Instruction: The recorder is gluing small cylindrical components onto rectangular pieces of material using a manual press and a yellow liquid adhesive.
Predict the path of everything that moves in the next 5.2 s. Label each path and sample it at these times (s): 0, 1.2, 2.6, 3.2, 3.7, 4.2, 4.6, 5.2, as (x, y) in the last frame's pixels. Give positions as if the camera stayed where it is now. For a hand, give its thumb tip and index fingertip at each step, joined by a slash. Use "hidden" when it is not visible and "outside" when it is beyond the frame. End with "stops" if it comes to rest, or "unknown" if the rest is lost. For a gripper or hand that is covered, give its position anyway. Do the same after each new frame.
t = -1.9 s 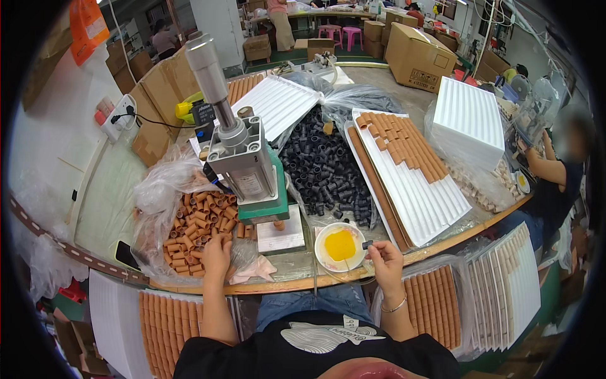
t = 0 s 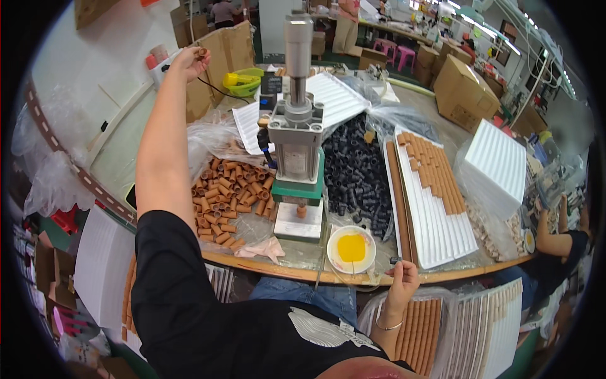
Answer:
black plastic connector: (394, 261) (380, 264) (362, 250) (358, 254) (345, 244) (335, 247) hidden hidden
short brown tube: (200, 53) hidden (319, 263) (346, 256) (334, 246) (321, 246) (304, 250) (270, 226)
brown tube cap: hidden hidden hidden hidden (449, 206) (355, 252) (316, 252) hidden
left hand: (182, 51)/(185, 53) (194, 65)/(200, 62) (318, 271)/(323, 259) (348, 265)/(348, 253) (338, 255)/(342, 244) (324, 253)/(327, 243) (305, 258)/(303, 236) (270, 235)/(276, 220)
right hand: (395, 263)/(394, 263) (383, 267)/(383, 265) (365, 256)/(367, 252) (360, 262)/(363, 258) (445, 207)/(453, 207) (364, 259)/(369, 247) (319, 258)/(316, 245) (302, 230)/(315, 206)

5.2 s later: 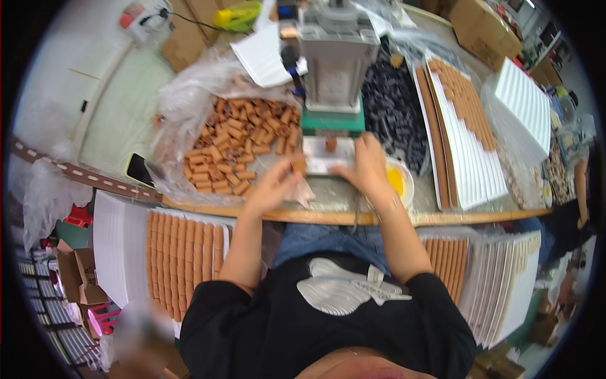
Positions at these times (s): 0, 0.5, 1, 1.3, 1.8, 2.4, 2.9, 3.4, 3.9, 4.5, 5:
short brown tube: (299, 165) (335, 198) hidden hidden hidden hidden (337, 187) (336, 184) (335, 181) (320, 201) (315, 141)
black plastic connector: hidden hidden hidden (400, 143) (377, 221) (404, 188) (388, 187) (363, 178) (362, 178) hidden hidden
short brown tube: hidden hidden hidden hidden hidden (246, 165) (359, 183) (355, 182) (353, 180) (341, 202) (337, 143)
brown tube cap: hidden hidden hidden hidden hidden hidden hidden hidden (490, 153) (356, 204) hidden
left hand: (300, 176)/(305, 158) (342, 208)/(336, 182) (253, 188)/(246, 178) (256, 187)/(251, 178) (313, 209)/(317, 198) (256, 172)/(256, 160) (358, 191)/(361, 177) (358, 190)/(359, 177) (355, 186)/(355, 175) (337, 207)/(338, 194) (323, 147)/(319, 129)
right hand: (336, 167)/(349, 140) (348, 202)/(352, 191) (395, 154)/(402, 153) (400, 146)/(406, 140) (375, 230)/(372, 212) (407, 193)/(410, 190) (391, 195)/(397, 189) (466, 158)/(470, 155) (482, 152)/(487, 155) (358, 215)/(357, 196) (338, 153)/(344, 142)

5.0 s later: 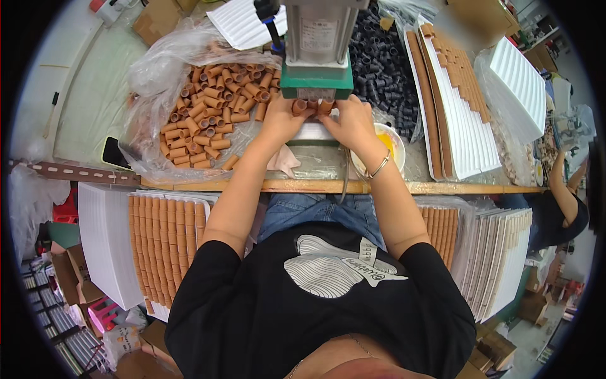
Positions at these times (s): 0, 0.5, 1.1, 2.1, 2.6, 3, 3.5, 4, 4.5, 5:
short brown tube: (299, 107) (285, 165) (254, 147) (296, 154) (320, 159) (336, 159) (332, 156) (314, 150) (319, 175) (290, 113)
short brown tube: (323, 108) (309, 166) hidden hidden (329, 148) (345, 148) (339, 145) (322, 140) (332, 169) (301, 151)
black plastic connector: hidden hidden hidden (406, 120) (397, 150) (385, 150) (360, 145) (342, 141) hidden hidden
short brown tube: hidden hidden hidden hidden (346, 154) (360, 152) (353, 152) (333, 142) (339, 166) (331, 115)
brown tube cap: hidden hidden hidden hidden hidden hidden hidden (479, 110) (349, 167) hidden
left hand: (308, 113)/(303, 94) (304, 168)/(305, 151) (274, 153)/(268, 141) (240, 155)/(229, 142) (345, 165)/(336, 145) (356, 161)/(350, 144) (352, 158)/(347, 143) (331, 150)/(326, 137) (324, 168)/(329, 160) (302, 119)/(294, 106)
right hand: (324, 119)/(330, 108) (332, 163)/(335, 139) (387, 135)/(391, 128) (404, 119)/(408, 119) (401, 157)/(403, 154) (389, 159)/(394, 155) (451, 118)/(455, 115) (467, 109)/(473, 110) (352, 173)/(353, 160) (332, 123)/(341, 111)

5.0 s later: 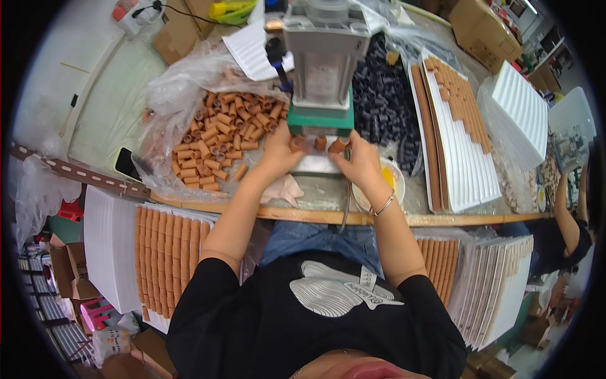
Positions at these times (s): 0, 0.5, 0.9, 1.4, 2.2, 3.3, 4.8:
short brown tube: (297, 144) (269, 175) (316, 203) (217, 242) (156, 317) hidden hidden
short brown tube: (305, 182) (278, 164) (254, 195) (226, 233) hidden hidden hidden
short brown tube: (336, 148) (294, 167) (268, 195) (237, 231) hidden hidden hidden
left hand: (308, 151)/(302, 138) (297, 182)/(286, 161) (333, 208)/(322, 189) (237, 246)/(232, 231) (156, 312)/(147, 311) (242, 143)/(228, 121) (233, 90)/(223, 71)
right hand: (337, 156)/(345, 144) (329, 172)/(341, 149) (334, 203)/(345, 199) (325, 225)/(327, 221) (294, 266)/(295, 259) (343, 235)/(346, 232) (420, 202)/(418, 206)

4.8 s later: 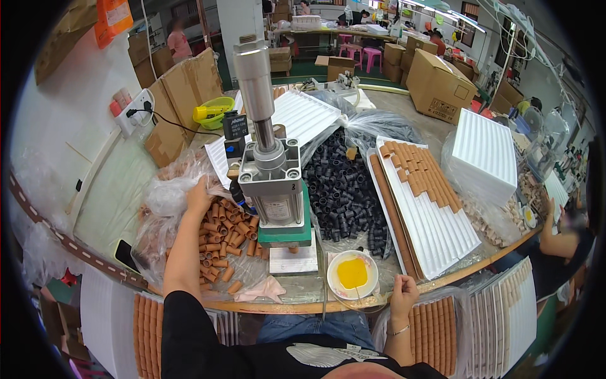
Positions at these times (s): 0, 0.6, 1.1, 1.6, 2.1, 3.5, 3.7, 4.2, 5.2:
clear plastic bag of brown tubes: (189, 216) (196, 220) (197, 235) stops
left hand: (216, 196)/(206, 177) (200, 199)/(197, 192) (184, 224)/(183, 215) (192, 209)/(199, 209) (188, 184)/(175, 177) unknown

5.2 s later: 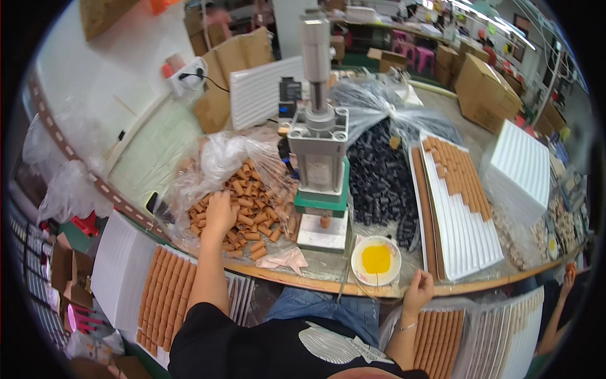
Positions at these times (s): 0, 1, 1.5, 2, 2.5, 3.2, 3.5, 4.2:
short brown tube: hidden (223, 224) (236, 231) (343, 251) (356, 250) (359, 244) (351, 244) (335, 233)
black plastic connector: hidden hidden (399, 220) (385, 253) (367, 252) (364, 247) (356, 248) (349, 239)
brown tube cap: hidden hidden hidden hidden hidden (489, 207) (485, 206) (359, 244)
left hand: (234, 204)/(229, 195) (235, 216)/(231, 218) (249, 226)/(247, 218) (328, 242)/(343, 244) (347, 244)/(355, 247) (349, 240)/(358, 240) (342, 240)/(350, 237) (337, 236)/(332, 225)
right hand: (415, 270)/(413, 273) (386, 233)/(397, 233) (395, 222)/(397, 220) (388, 258)/(391, 256) (371, 259)/(375, 256) (482, 210)/(490, 207) (478, 212)/(486, 211) (362, 255)/(364, 239)

